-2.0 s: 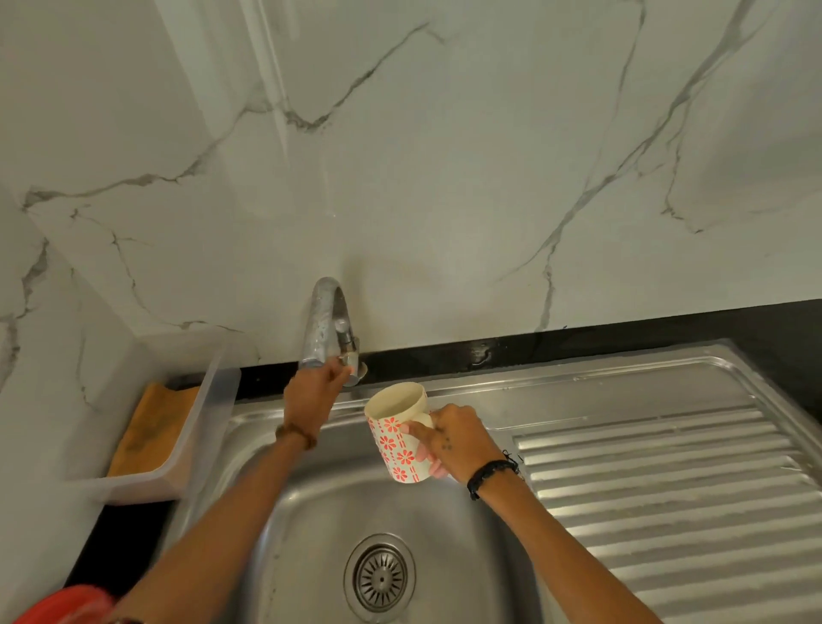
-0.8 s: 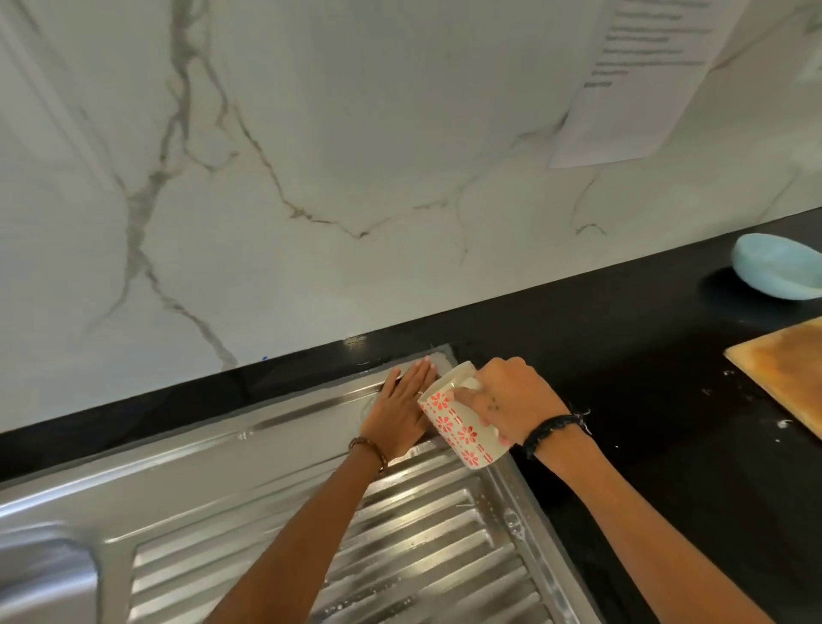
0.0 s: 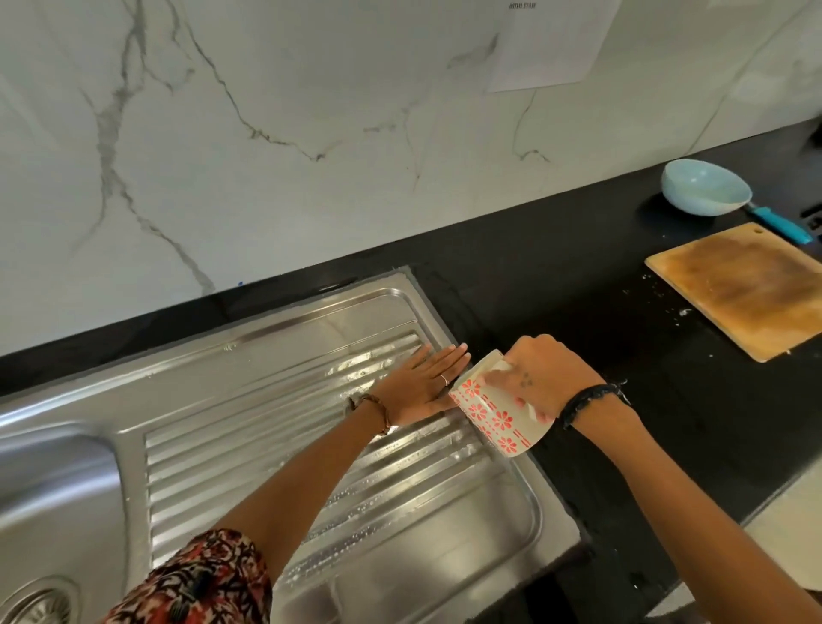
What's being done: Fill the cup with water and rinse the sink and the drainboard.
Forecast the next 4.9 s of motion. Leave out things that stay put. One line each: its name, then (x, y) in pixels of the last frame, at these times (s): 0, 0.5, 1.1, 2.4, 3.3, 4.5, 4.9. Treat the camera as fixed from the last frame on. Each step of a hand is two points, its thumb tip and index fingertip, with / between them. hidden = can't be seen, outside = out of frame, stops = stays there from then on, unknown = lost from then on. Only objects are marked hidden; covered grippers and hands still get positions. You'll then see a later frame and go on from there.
white mug with red floral pattern: (500, 407) (532, 464) (609, 510) outside outside outside outside
left hand: (463, 397)/(465, 353) (481, 439)/(485, 404) (554, 505)/(527, 454) outside/(362, 577) outside outside outside
right hand: (480, 366)/(502, 376) (525, 427)/(544, 438) (574, 471)/(600, 463) outside/(443, 593) outside outside outside

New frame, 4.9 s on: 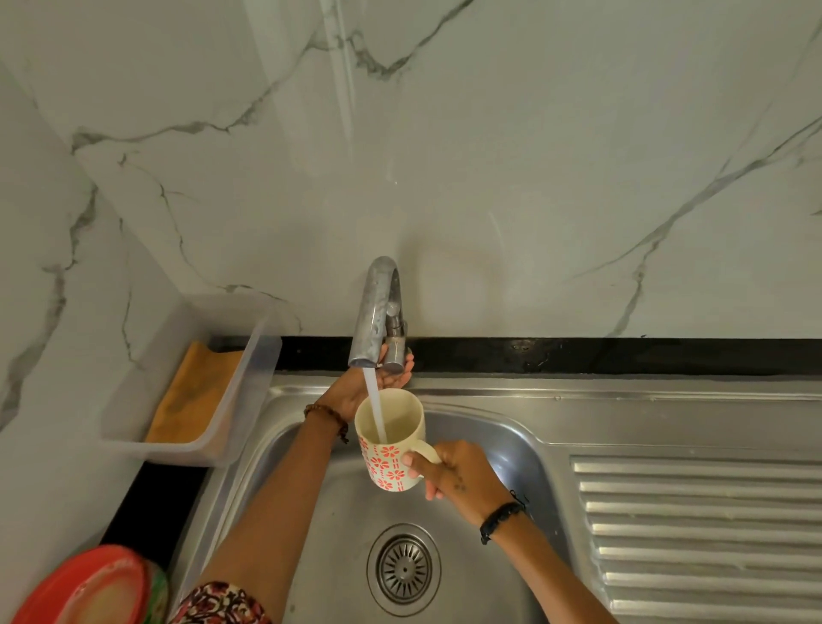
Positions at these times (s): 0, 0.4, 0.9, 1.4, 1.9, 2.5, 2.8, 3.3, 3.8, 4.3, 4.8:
white mug with red floral pattern: (390, 440) (390, 442) (391, 445) (390, 432) (414, 438) outside outside outside outside outside outside
left hand: (386, 351)/(399, 354) (394, 350)/(413, 352) (399, 350)/(414, 356) (385, 353)/(395, 362) (408, 355)/(393, 346) outside outside outside outside (776, 472)/(727, 427) (592, 485)/(525, 437)
right hand: (404, 452)/(416, 484) (404, 451)/(415, 480) (405, 451)/(414, 481) (403, 432)/(411, 460) (422, 438)/(431, 464) outside outside outside outside outside (809, 485)/(805, 501)

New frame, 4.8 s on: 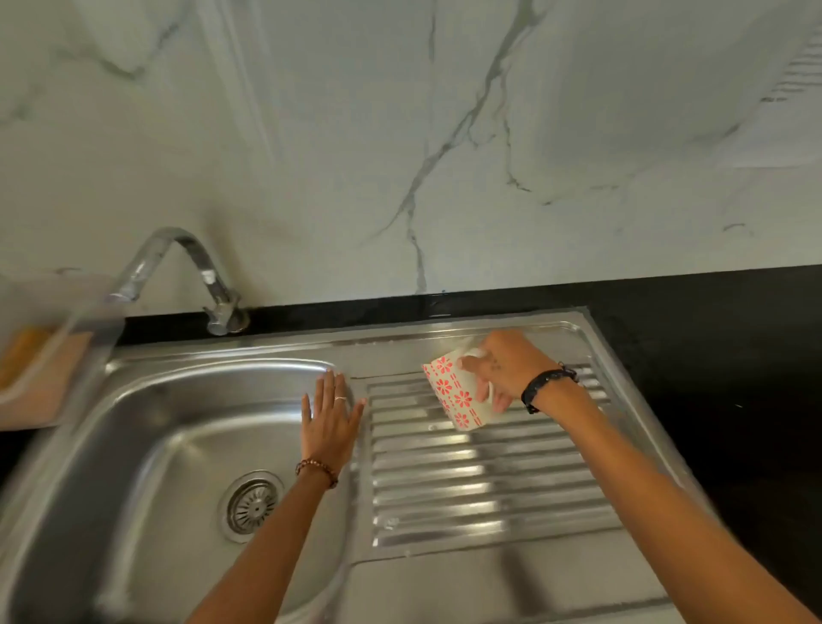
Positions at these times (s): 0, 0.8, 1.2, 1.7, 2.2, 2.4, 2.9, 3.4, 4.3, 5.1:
white mug with red floral pattern: (465, 387) (197, 363) (188, 367) (196, 366) (201, 376) (202, 377) (199, 374) (337, 384) (597, 379) (653, 449)
chrome faucet handle: (218, 320) (230, 321) (239, 325) (233, 325) (235, 326) (231, 325) (260, 341) (217, 320) stops
left hand: (354, 393)/(327, 373) (226, 315)/(235, 326) (221, 317)/(243, 328) (219, 311)/(243, 320) (216, 320)/(239, 320) (220, 324)/(237, 321) (254, 354)/(257, 351) (273, 364)/(251, 339) (551, 370)/(522, 346) (590, 475)/(559, 456)
right hand: (452, 358)/(461, 372) (195, 372)/(213, 386) (184, 374)/(211, 400) (182, 373)/(221, 397) (197, 385)/(218, 399) (198, 385)/(218, 398) (197, 379)/(215, 395) (350, 378)/(359, 400) (570, 350)/(583, 352) (617, 417)/(663, 429)

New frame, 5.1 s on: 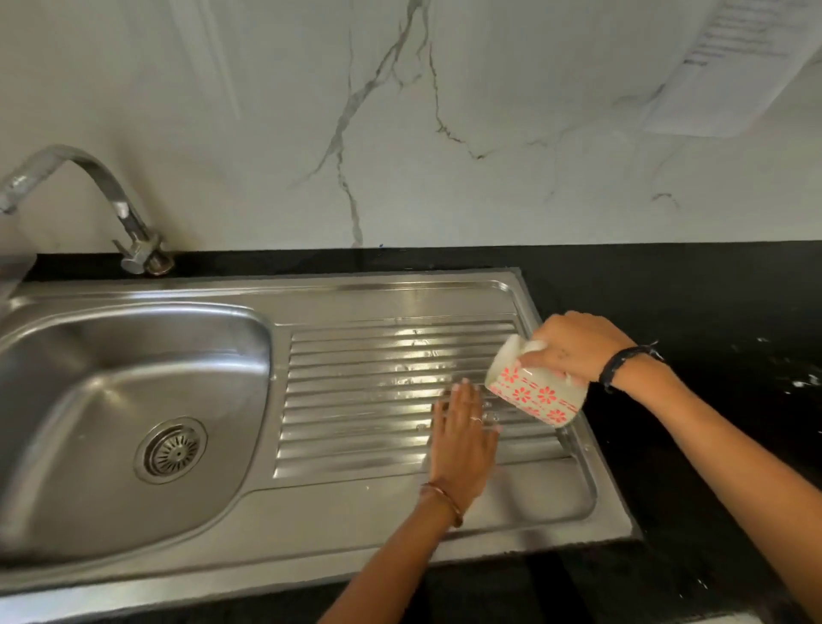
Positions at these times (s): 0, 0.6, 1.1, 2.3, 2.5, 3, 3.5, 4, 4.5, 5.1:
white mug with red floral pattern: (536, 383) (450, 429) (466, 480) (94, 295) (74, 294) (85, 296) (105, 299) (329, 378) (466, 459) (474, 381)
left hand: (490, 416)/(470, 402) (356, 458)/(321, 407) (393, 467)/(377, 437) (136, 255)/(137, 272) (132, 258)/(152, 273) unknown
right hand: (508, 355)/(545, 365) (417, 411)/(443, 399) (403, 464)/(427, 442) (90, 293)/(120, 310) (78, 295)/(104, 316) (87, 299)/(105, 319) (111, 297)/(127, 314) (338, 362)/(340, 388) (415, 407)/(442, 397) (493, 360)/(498, 390)

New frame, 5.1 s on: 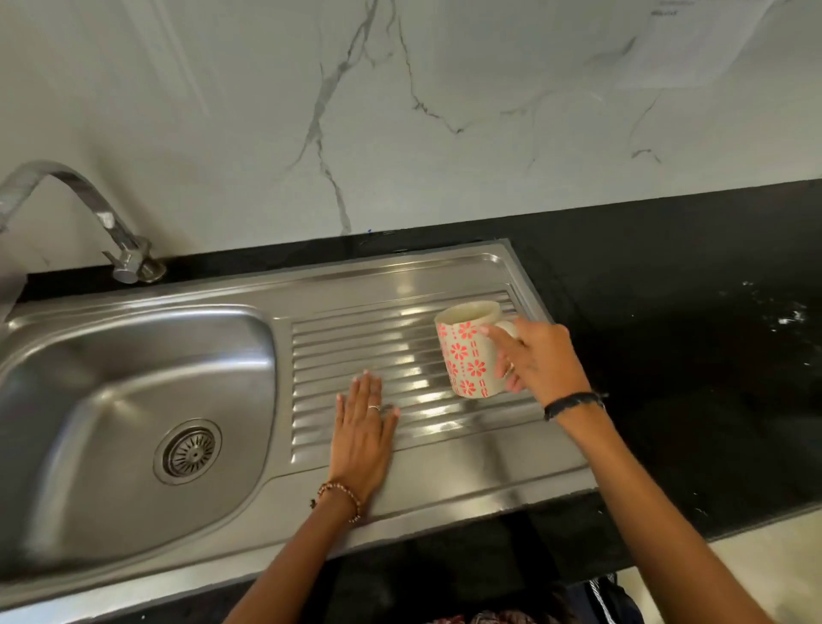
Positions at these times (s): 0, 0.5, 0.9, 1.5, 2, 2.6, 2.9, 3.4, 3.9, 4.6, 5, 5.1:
white mug with red floral pattern: (474, 349) (598, 397) (590, 399) (544, 354) (514, 349) (525, 342) (526, 348) (517, 350) (558, 382) (597, 405) (597, 417) (586, 417)
left hand: (407, 412)/(389, 375) (545, 446)/(546, 422) (526, 344)/(511, 313) (508, 289)/(496, 267) (408, 290)/(391, 272) (453, 310)/(436, 287) (460, 326)/(440, 301) (385, 361)/(354, 344) (452, 404)/(424, 373) (529, 405)/(517, 368) (518, 349)/(501, 323) (496, 346)/(475, 321)
right hand: (490, 327)/(498, 355) (620, 400)/(602, 413) (620, 399)/(598, 421) (566, 348)/(555, 372) (529, 340)/(521, 365) (545, 337)/(534, 364) (546, 342)/(535, 365) (532, 346)/(533, 365) (567, 376)/(572, 402) (616, 405)/(605, 425) (615, 415)/(604, 435) (596, 414)/(597, 429)

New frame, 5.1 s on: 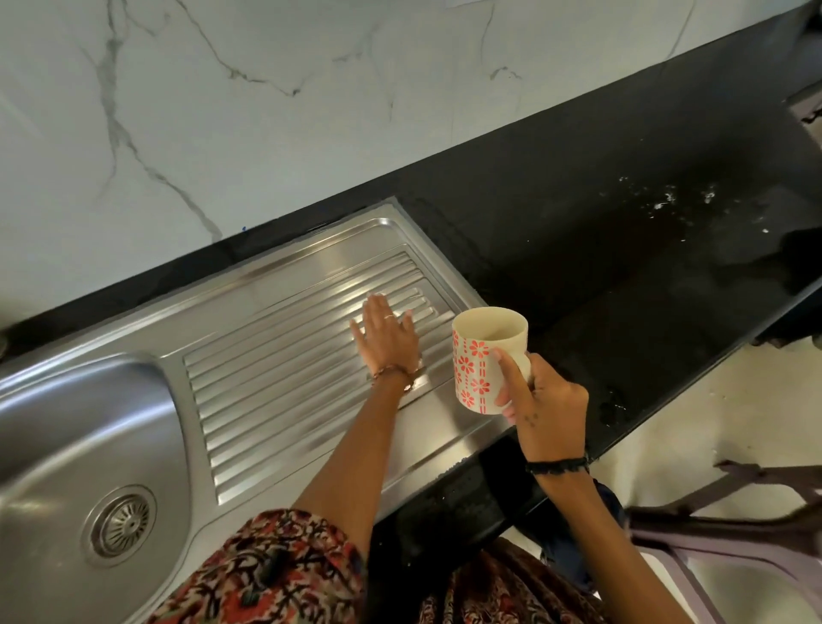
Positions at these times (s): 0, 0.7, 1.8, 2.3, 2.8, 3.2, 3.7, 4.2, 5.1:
white mug with red floral pattern: (489, 360) (488, 341) (253, 396) (231, 398) outside outside outside outside (4, 480)
left hand: (405, 312)/(379, 293) (419, 352)/(385, 323) (234, 420)/(217, 389) (193, 331)/(166, 319) outside outside outside outside outside
right hand: (494, 356)/(505, 367) (496, 338)/(506, 357) (247, 403)/(290, 408) (217, 394)/(265, 401) outside/(58, 428) outside outside outside outside/(47, 466)

